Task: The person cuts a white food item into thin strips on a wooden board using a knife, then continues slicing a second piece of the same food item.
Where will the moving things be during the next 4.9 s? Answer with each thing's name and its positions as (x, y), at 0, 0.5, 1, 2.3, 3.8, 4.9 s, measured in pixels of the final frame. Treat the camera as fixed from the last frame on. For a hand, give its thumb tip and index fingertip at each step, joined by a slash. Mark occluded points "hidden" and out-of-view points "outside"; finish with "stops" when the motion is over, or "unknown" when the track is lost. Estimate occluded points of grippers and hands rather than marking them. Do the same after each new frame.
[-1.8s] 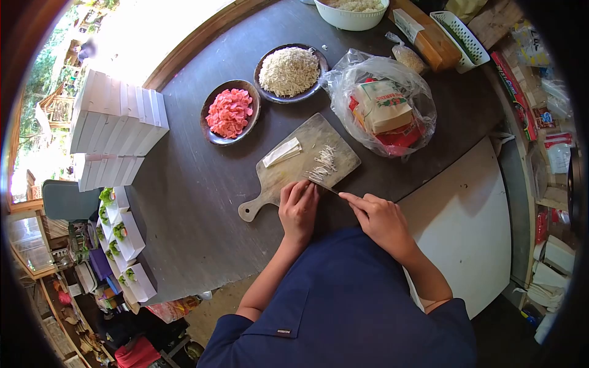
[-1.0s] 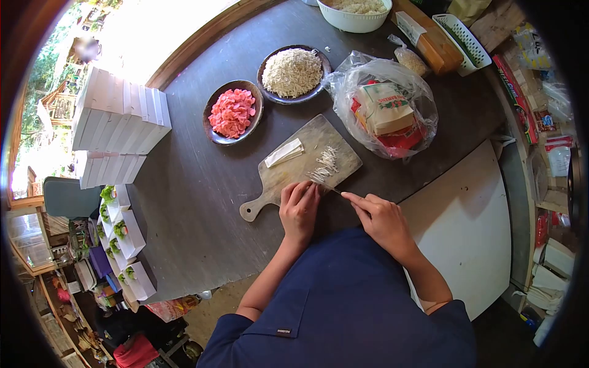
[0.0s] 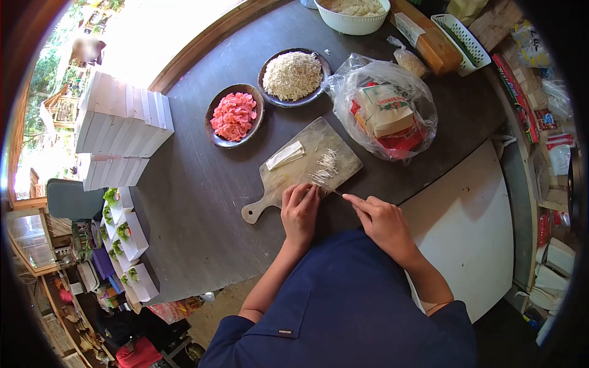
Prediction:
small kitchen knife: (331, 190) (328, 192) (331, 189) (336, 195) (326, 189) (326, 158)
left hand: (316, 195)/(314, 186) (316, 195)/(315, 187) (315, 194)/(314, 186) (315, 192)/(313, 186) (314, 194)/(313, 188) (303, 211)/(302, 195)
right hand: (356, 209)/(346, 194) (353, 212)/(342, 197) (355, 209)/(345, 195) (364, 217)/(351, 199) (351, 212)/(338, 194) (336, 185)/(331, 165)

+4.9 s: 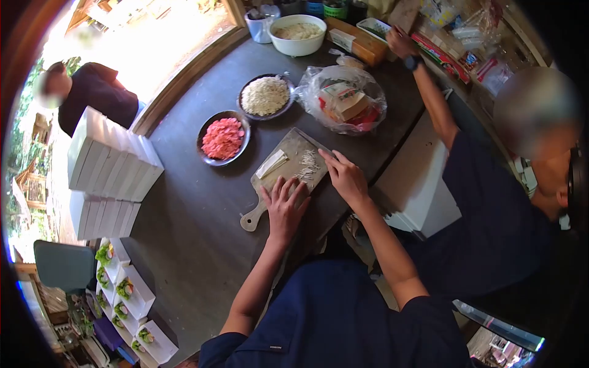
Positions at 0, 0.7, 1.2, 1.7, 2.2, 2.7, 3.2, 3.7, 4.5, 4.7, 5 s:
small kitchen knife: (313, 145) (279, 218) (279, 226) (280, 227) (277, 224) (277, 224) (279, 226) (279, 224) (314, 170) (317, 170) (319, 170)
small white food piece: hidden hidden (266, 218) (268, 217) hidden hidden hidden hidden hidden hidden (302, 174)
left hand: (306, 200)/(302, 184) (273, 224)/(270, 221) (269, 225)/(267, 221) (270, 224)/(267, 220) (270, 224)/(268, 219) (270, 225)/(268, 219) (270, 225)/(268, 220) (274, 228)/(267, 220) (310, 183)/(303, 175) stops
right hand: (327, 165)/(318, 149) (298, 237)/(288, 223) (300, 244)/(288, 230) (299, 248)/(288, 232) (296, 243)/(285, 228) (294, 242)/(285, 227) (297, 245)/(286, 230) (300, 238)/(290, 226) (336, 181)/(324, 169) (341, 180)/(327, 169) (345, 182)/(329, 171)

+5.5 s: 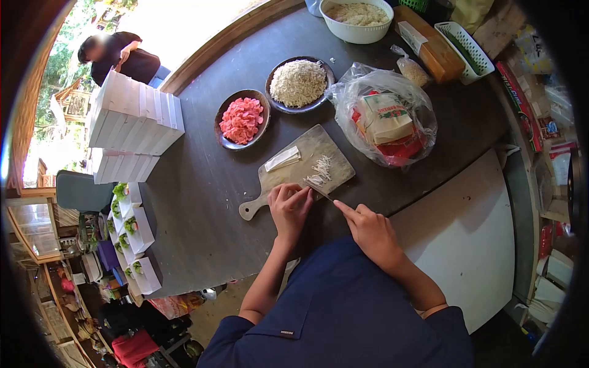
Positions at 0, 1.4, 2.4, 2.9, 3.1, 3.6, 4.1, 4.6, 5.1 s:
small kitchen knife: (325, 195) (322, 195) (320, 194) (318, 190) (317, 192) (313, 189) (325, 196) (327, 171) (327, 176)
left hand: (310, 194)/(308, 188) (309, 195)/(309, 189) (309, 196)/(309, 190) (309, 197)/(308, 191) (309, 197)/(308, 191) (310, 197)/(307, 191) (290, 184)/(286, 177) (286, 159)/(282, 150) (285, 160)/(284, 154)
right hand: (347, 219)/(337, 200) (346, 219)/(332, 200) (345, 214)/(331, 197) (342, 210)/(329, 193) (342, 212)/(329, 195) (339, 210)/(327, 194) (348, 214)/(338, 199) (350, 189)/(341, 176) (349, 195)/(340, 180)

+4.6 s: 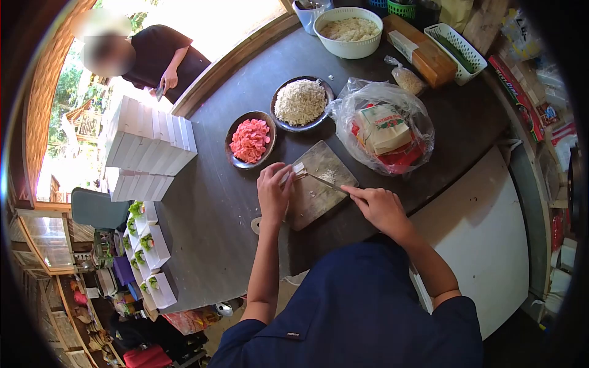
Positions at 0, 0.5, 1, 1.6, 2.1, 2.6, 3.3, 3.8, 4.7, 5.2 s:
small kitchen knife: (330, 184) (331, 188) (327, 190) (335, 196) (331, 197) (331, 198) (329, 192) stops
flat white food slice: (294, 171) (296, 169) (284, 171) (326, 195) (320, 197) (319, 197) (320, 195) stops
left hand: (293, 175)/(289, 166) (292, 176)/(291, 170) (284, 177)/(281, 172) (324, 206)/(323, 197) (323, 206)/(326, 196) (323, 205)/(326, 196) (326, 203)/(326, 194) stops
right hand: (353, 199)/(345, 188) (353, 205)/(344, 192) (349, 206)/(340, 193) (355, 215)/(344, 197) (352, 222)/(340, 203) (353, 224)/(340, 203) (352, 214)/(339, 196) (353, 221)/(340, 201) (351, 213)/(338, 196) (352, 215)/(340, 197)

